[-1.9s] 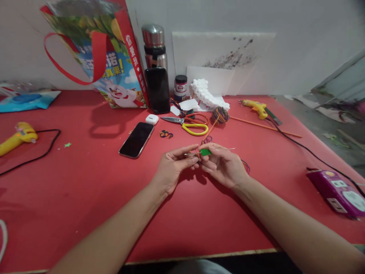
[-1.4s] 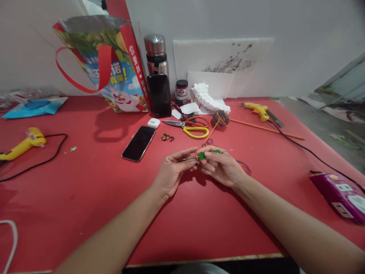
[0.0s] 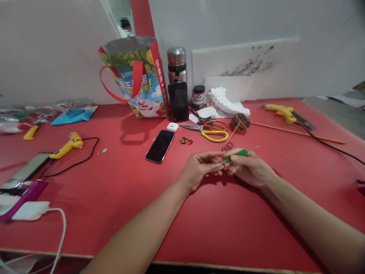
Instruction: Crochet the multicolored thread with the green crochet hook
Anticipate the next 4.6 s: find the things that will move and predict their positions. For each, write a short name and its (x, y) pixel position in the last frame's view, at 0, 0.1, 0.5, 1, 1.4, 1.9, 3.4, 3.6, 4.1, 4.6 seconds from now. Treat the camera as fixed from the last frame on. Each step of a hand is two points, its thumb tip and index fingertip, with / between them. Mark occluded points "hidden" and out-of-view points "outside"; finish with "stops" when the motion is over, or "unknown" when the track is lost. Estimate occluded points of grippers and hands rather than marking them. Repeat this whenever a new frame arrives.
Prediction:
green crochet hook: (235, 156) (235, 156) (232, 156) (235, 159) (240, 159) (257, 160) (256, 175) (260, 170) (266, 161) (256, 167)
multicolored thread crochet piece: (224, 162) (223, 163) (218, 161) (224, 164) (227, 165) (227, 170) (219, 161) (220, 162) (228, 172) (233, 169)
left hand: (228, 166)/(224, 155) (228, 165)/(225, 154) (225, 164)/(222, 151) (231, 170)/(228, 152) (233, 172)/(231, 153) (231, 179)/(234, 157) (227, 164)/(220, 149) (226, 166)/(223, 151) (233, 175)/(233, 164) (239, 171)/(231, 156)
right hand: (230, 158)/(225, 155) (230, 157)/(225, 154) (228, 158)/(222, 155) (231, 155)/(227, 157) (234, 154)/(231, 158) (244, 158)/(241, 162) (237, 169)/(224, 164) (241, 165)/(230, 165) (252, 161)/(245, 162) (250, 165)/(237, 164)

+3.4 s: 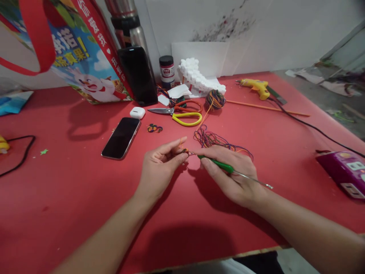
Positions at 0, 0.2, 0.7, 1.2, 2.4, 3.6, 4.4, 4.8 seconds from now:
green crochet hook: (224, 166) (227, 159) (234, 147) (221, 158) (221, 153) (227, 154) (228, 168) (224, 167)
multicolored thread crochet piece: (185, 152) (187, 154) (195, 165) (196, 164) (191, 156) (191, 153) (189, 151) (189, 151)
left hand: (194, 155)/(187, 138) (194, 157)/(190, 140) (201, 168)/(200, 155) (203, 165)/(194, 147) (199, 156)/(194, 137) (194, 148)/(195, 139) (195, 153)/(187, 130) (196, 153)/(186, 132)
right hand: (204, 161)/(189, 157) (208, 155)/(197, 156) (220, 149)/(212, 152) (214, 157)/(200, 157) (205, 155)/(195, 150) (211, 152)/(196, 149) (206, 161)/(192, 156) (202, 159)/(192, 156)

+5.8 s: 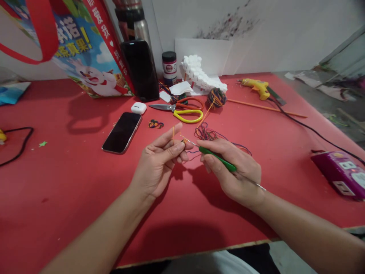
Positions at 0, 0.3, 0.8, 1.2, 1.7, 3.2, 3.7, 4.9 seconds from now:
green crochet hook: (222, 161) (222, 162) (226, 163) (230, 161) (231, 154) (220, 158) (225, 155) (213, 174)
multicolored thread crochet piece: (185, 142) (182, 141) (180, 142) (179, 145) (183, 149) (192, 147) (192, 150) (189, 146)
left hand: (191, 145)/(184, 124) (189, 145)/(180, 123) (185, 144)/(183, 125) (182, 148)/(184, 130) (189, 152)/(190, 134) (197, 148)/(189, 130) (197, 151)/(192, 131) (197, 150)/(189, 130)
right hand: (204, 156)/(194, 145) (204, 157)/(194, 147) (206, 157)/(195, 149) (210, 159)/(198, 153) (219, 153)/(206, 149) (203, 151)/(197, 142) (211, 151)/(201, 143) (199, 164)/(191, 154)

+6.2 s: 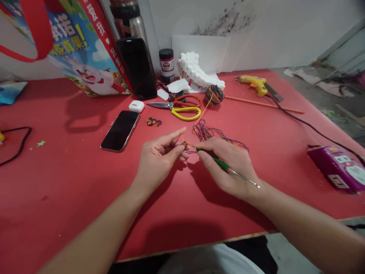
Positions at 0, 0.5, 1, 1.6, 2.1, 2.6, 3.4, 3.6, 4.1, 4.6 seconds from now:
green crochet hook: (218, 162) (228, 146) (216, 145) (215, 145) (213, 146) (209, 145) (212, 144) (211, 146) (214, 150) (214, 149)
multicolored thread crochet piece: (185, 145) (186, 149) (192, 149) (191, 148) (193, 149) (191, 147) (190, 142) (189, 144) stops
left hand: (191, 146)/(188, 128) (189, 148)/(190, 132) (196, 150)/(196, 134) (195, 147)/(191, 135) (198, 149)/(189, 130) (194, 146)/(187, 130) (191, 139)/(186, 128) (189, 137)/(184, 127) (193, 140)/(185, 130) (194, 146)/(185, 132)
right hand: (201, 154)/(191, 152) (208, 145)/(203, 148) (210, 141)/(200, 143) (204, 142)/(196, 141) (208, 141)/(198, 140) (204, 140)/(193, 139) (206, 139)/(197, 138) (203, 141)/(195, 139) (200, 146)/(190, 142) (200, 146)/(189, 143)

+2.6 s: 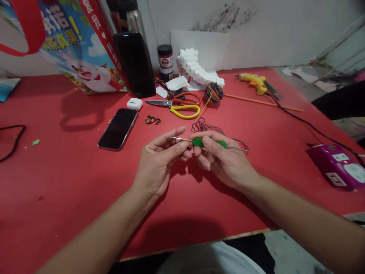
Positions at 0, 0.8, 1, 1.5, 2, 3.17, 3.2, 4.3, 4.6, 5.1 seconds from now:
green crochet hook: (209, 143) (212, 142) (211, 144) (214, 148) (214, 148) (220, 166) (220, 166) (224, 155) stops
multicolored thread crochet piece: (190, 145) (190, 140) (188, 142) (187, 144) (187, 144) (193, 149) (193, 150) (183, 142) stops
left hand: (193, 144)/(186, 129) (190, 137)/(185, 126) (189, 136)/(183, 125) (192, 138)/(184, 128) (193, 145)/(184, 130) (198, 146)/(188, 126) (197, 145)/(188, 126) (190, 143)/(180, 124) (190, 141)/(179, 123) (188, 141)/(177, 123)
right hand: (203, 138)/(193, 137) (205, 137)/(197, 136) (203, 139)/(194, 137) (199, 144)/(190, 141) (199, 144)/(188, 141) (203, 162)/(191, 149) (203, 162)/(191, 149) (204, 152)/(199, 147) (206, 149)/(201, 147) (205, 148)/(201, 147)

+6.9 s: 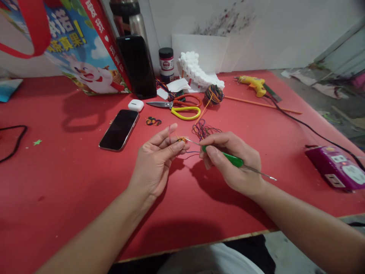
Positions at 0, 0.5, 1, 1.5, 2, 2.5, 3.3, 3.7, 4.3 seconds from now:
green crochet hook: (226, 157) (220, 161) (216, 163) (222, 156) (233, 158) (222, 170) (206, 169) (214, 161) (216, 153)
multicolored thread crochet piece: (182, 141) (190, 145) (192, 148) (190, 150) (190, 149) (189, 148) (187, 144) stops
left hand: (189, 143)/(179, 126) (193, 147)/(181, 123) (199, 146)/(178, 121) (196, 149)/(182, 121) (196, 149)/(184, 121) (193, 149)/(180, 128) (194, 143)/(178, 119) (194, 143)/(179, 114) (191, 145)/(178, 115)
right hand: (206, 149)/(201, 147) (200, 153)/(195, 146) (197, 152)/(192, 149) (203, 151)/(198, 151) (209, 152)/(201, 155) (201, 160)/(192, 158) (191, 158)/(183, 150) (194, 155)/(189, 147) (197, 151)/(194, 146)

